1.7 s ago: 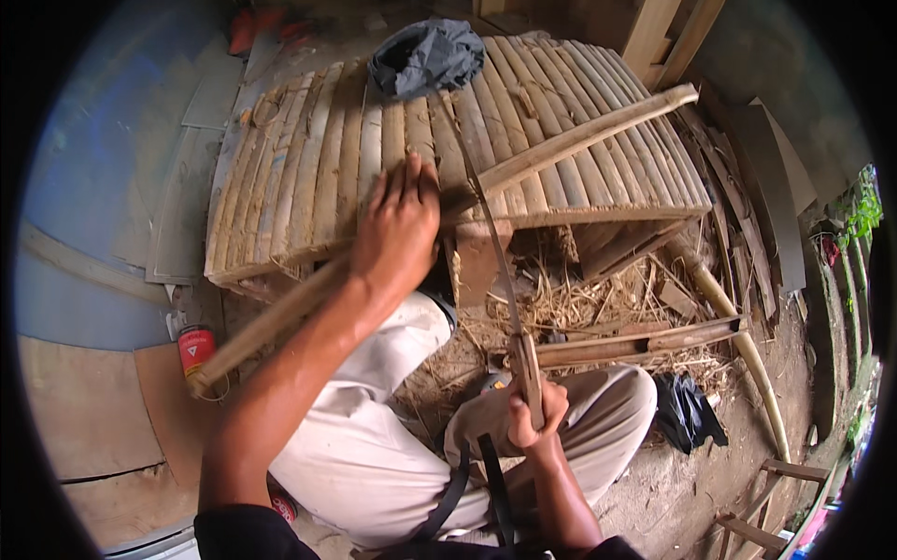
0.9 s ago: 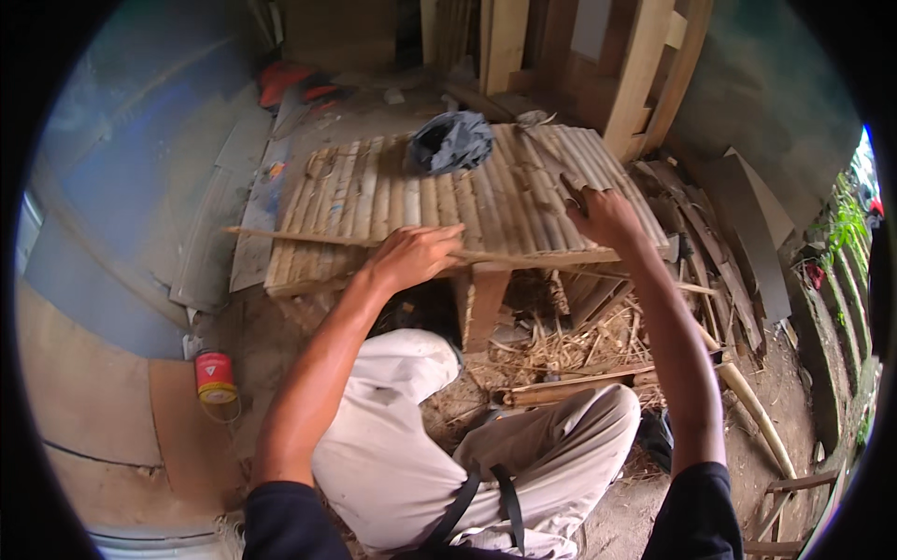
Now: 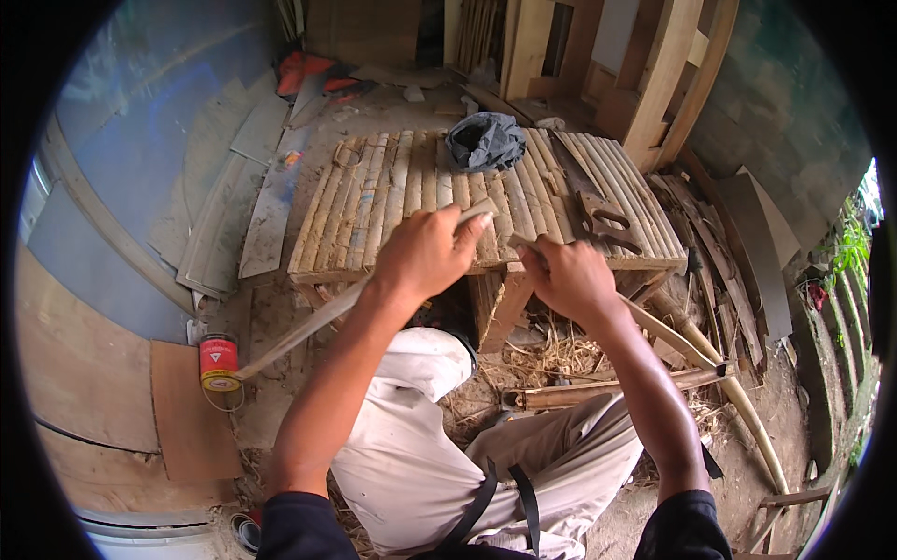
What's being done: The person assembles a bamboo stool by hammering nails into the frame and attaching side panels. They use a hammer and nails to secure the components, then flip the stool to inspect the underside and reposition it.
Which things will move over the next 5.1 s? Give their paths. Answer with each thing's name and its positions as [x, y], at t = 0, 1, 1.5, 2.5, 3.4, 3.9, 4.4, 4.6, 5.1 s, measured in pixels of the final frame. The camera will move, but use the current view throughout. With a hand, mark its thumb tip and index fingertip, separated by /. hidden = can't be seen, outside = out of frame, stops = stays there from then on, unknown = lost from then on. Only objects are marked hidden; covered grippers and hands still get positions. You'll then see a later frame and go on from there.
flat bamboo slat: [638, 314] [472, 353] [443, 341] [366, 359] [368, 351] [436, 373] [425, 384] [417, 387] [306, 389]
narrow bamboo strip: [343, 301] [331, 371] [327, 395] stops
claw hammer: hidden hidden hidden hidden hidden hidden [561, 388] [560, 385] [541, 338]
split bamboo half-pole: [596, 392] [596, 392] [596, 392] [596, 392] [596, 392] [642, 386] [621, 403] stops
left hand: [486, 219]/[457, 238] [358, 358]/[352, 352] [371, 354]/[378, 353] [307, 355]/[335, 337] [336, 331]/[349, 312] [415, 352]/[427, 343] [434, 381]/[443, 377] [417, 382]/[430, 374] [261, 381]/[279, 360]
right hand: [526, 245]/[545, 260] [478, 308]/[466, 338] [552, 318]/[506, 343] [520, 340]/[487, 328] [524, 388]/[522, 392] [571, 375]/[575, 371] [565, 398]/[578, 393] [565, 391]/[574, 384] [550, 354]/[560, 350]

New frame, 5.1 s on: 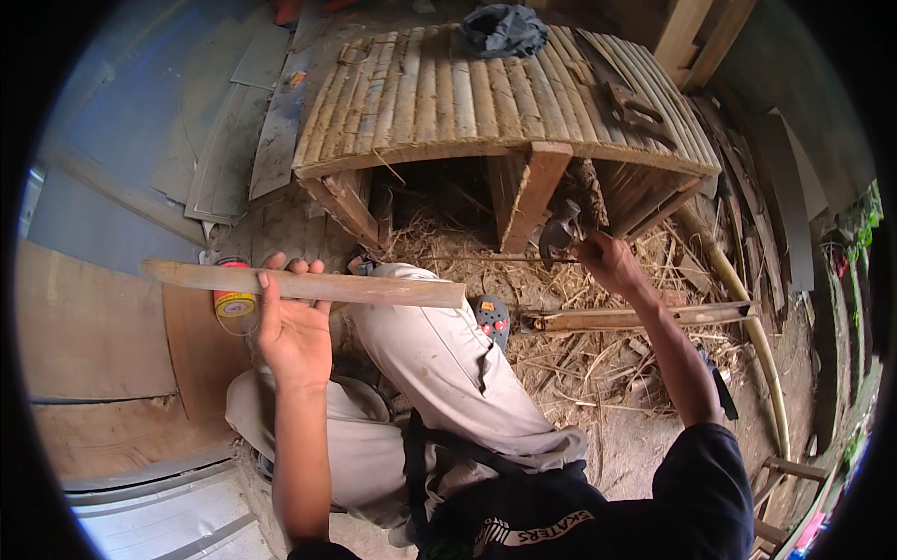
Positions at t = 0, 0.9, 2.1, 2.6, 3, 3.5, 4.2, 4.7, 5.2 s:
flat bamboo slat: [308, 286] [257, 287] [255, 260] [184, 253] [154, 294] [157, 306] [199, 235] [109, 127] hidden
claw hammer: [568, 235] [512, 8] [413, 85] [316, 203] [287, 313] [269, 321] [279, 249] [144, 164] hidden
left hand: [258, 281]/[279, 257] [231, 289]/[249, 263] [237, 257]/[256, 237] [219, 262]/[224, 229] [215, 304]/[229, 301] [214, 322]/[223, 308] [249, 248]/[246, 254] [73, 138]/[92, 161] unknown
right hand: [577, 253]/[588, 251] [490, 4]/[490, 17] [381, 121]/[414, 78] [333, 265]/[331, 157] [343, 206]/[291, 242] [319, 197]/[273, 243] [316, 264]/[323, 260] [181, 246]/[185, 235] unknown

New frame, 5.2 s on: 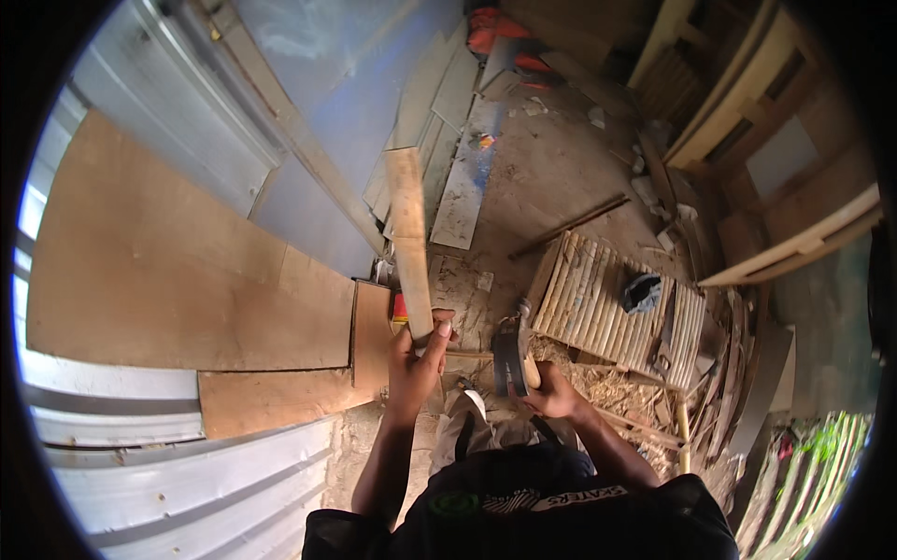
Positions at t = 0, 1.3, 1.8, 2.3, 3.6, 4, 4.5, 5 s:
flat bamboo slat: [412, 259] [512, 110] [595, 122] [595, 141] [477, 314] [485, 321] [481, 331] [481, 331]
claw hammer: [516, 357] [528, 158] [577, 160] [578, 154] [466, 315] [471, 310] [482, 311] [505, 301]
left hand: [444, 326]/[447, 320] [524, 147]/[516, 145] [585, 153]/[586, 151] [576, 156]/[582, 162] [467, 316]/[466, 320] [483, 326]/[480, 319] [480, 312]/[479, 316] [495, 300]/[499, 302]
right hand: [511, 390]/[508, 383] [516, 180]/[519, 191] [552, 162]/[552, 164] [532, 167]/[536, 182] [470, 308]/[469, 309] [474, 313]/[472, 311] [483, 306]/[480, 310] [497, 350]/[502, 354]

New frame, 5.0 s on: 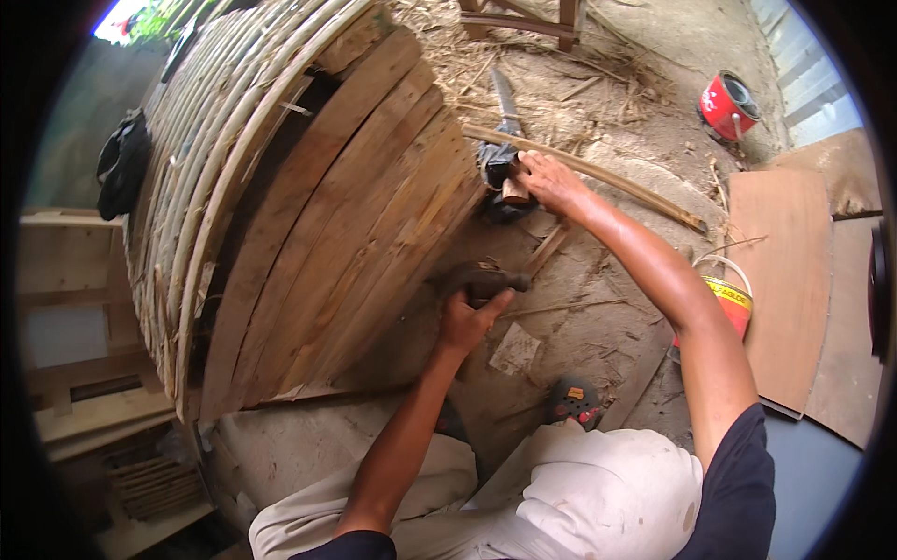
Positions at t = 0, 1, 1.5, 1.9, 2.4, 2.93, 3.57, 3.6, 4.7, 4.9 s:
claw hammer: [484, 284] [507, 232] [488, 220] [507, 217] [532, 240] [526, 266] [551, 271] [549, 270] [507, 266] [495, 272]
machete with wooden handle: [510, 147] [703, 169] hidden [646, 188] [830, 167] [676, 327] [735, 268] [746, 235] [580, 250] [552, 242]
left hand: [510, 296]/[502, 290] [590, 285]/[563, 233] [550, 269]/[540, 236] [564, 273]/[547, 224] [589, 286]/[564, 239] [595, 309]/[566, 254] [599, 308]/[576, 276] [596, 305]/[574, 275] [548, 292]/[528, 263] [526, 294]/[512, 268]
right hand: [530, 183]/[522, 172] [652, 149]/[656, 83] [714, 65]/outside [661, 186]/[629, 136] [695, 187]/[694, 136] [683, 265]/[675, 237] [685, 248]/[685, 219] [684, 237]/[694, 196] [582, 287]/[581, 270] [571, 266]/[569, 271]

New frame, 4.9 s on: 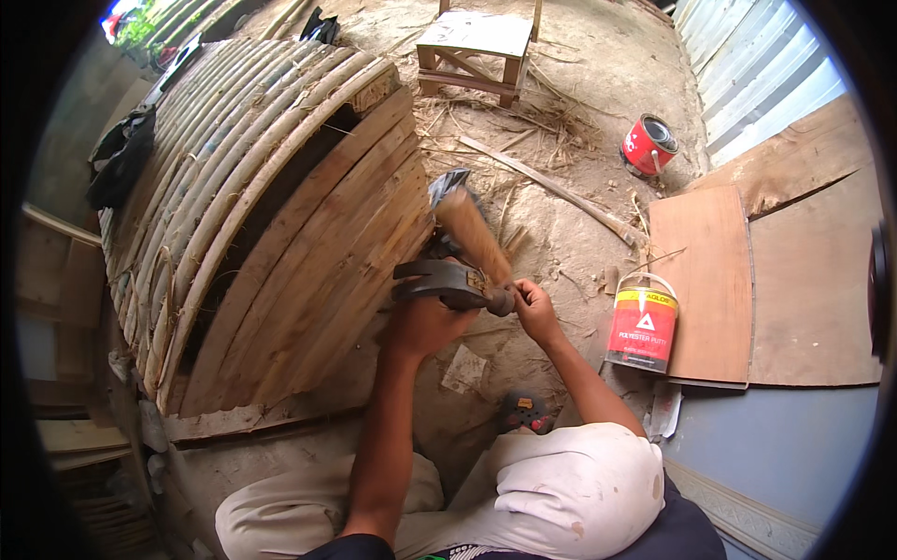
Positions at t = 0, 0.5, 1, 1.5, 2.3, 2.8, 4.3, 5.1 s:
flat bamboo slat: [514, 245] [514, 245] [514, 245] [514, 245] [514, 245] [514, 245] [490, 281] [417, 202]
claw hammer: [448, 287] [447, 288] [447, 293] [442, 288] [436, 288] [438, 291] [536, 308] [537, 324]
machete with wooden handle: [493, 266] [569, 237] [559, 241] [610, 264] [543, 326] [535, 326] [547, 283] [547, 283]
left hand: [475, 305]/[462, 282] [480, 305]/[464, 283] [474, 309]/[464, 284] [472, 297]/[459, 281] [480, 298]/[462, 278] [481, 298]/[462, 286] [448, 339]/[439, 332] [383, 305]/[373, 255]
right hand: [510, 288]/[508, 295] [567, 275]/[564, 284] [561, 283]/[550, 288] [597, 286]/[586, 316] [572, 341]/[575, 370] [562, 337]/[564, 377] [529, 314]/[541, 299] [462, 156]/[440, 153]

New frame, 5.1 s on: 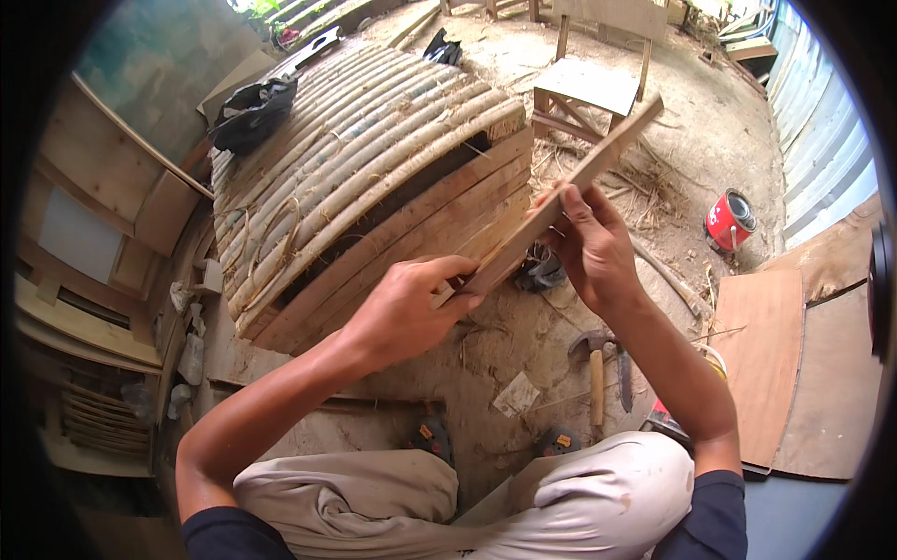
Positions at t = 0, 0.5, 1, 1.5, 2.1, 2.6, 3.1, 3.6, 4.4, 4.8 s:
flat bamboo slat: [547, 210] [390, 226] [340, 255] [369, 220] [369, 203] [308, 265] [310, 264] [341, 240] [338, 236] [349, 230]
left hand: [475, 304]/[477, 261] [304, 286]/[302, 266] [288, 313]/[284, 297] [250, 336]/[243, 330] [251, 341]/[239, 339] [273, 348]/[266, 345] [276, 344]/[267, 345] [256, 344]/[254, 353] [257, 343]/[252, 344] [255, 344]/[251, 343]
right hand: [568, 196]/[550, 189] [471, 225]/[461, 210] [460, 232]/[458, 209] [490, 161]/[525, 113] [502, 140]/[534, 115] [529, 130]/[546, 111] [530, 129]/[549, 112] [541, 122]/[541, 115] [533, 127]/[540, 122] [522, 132]/[535, 120]

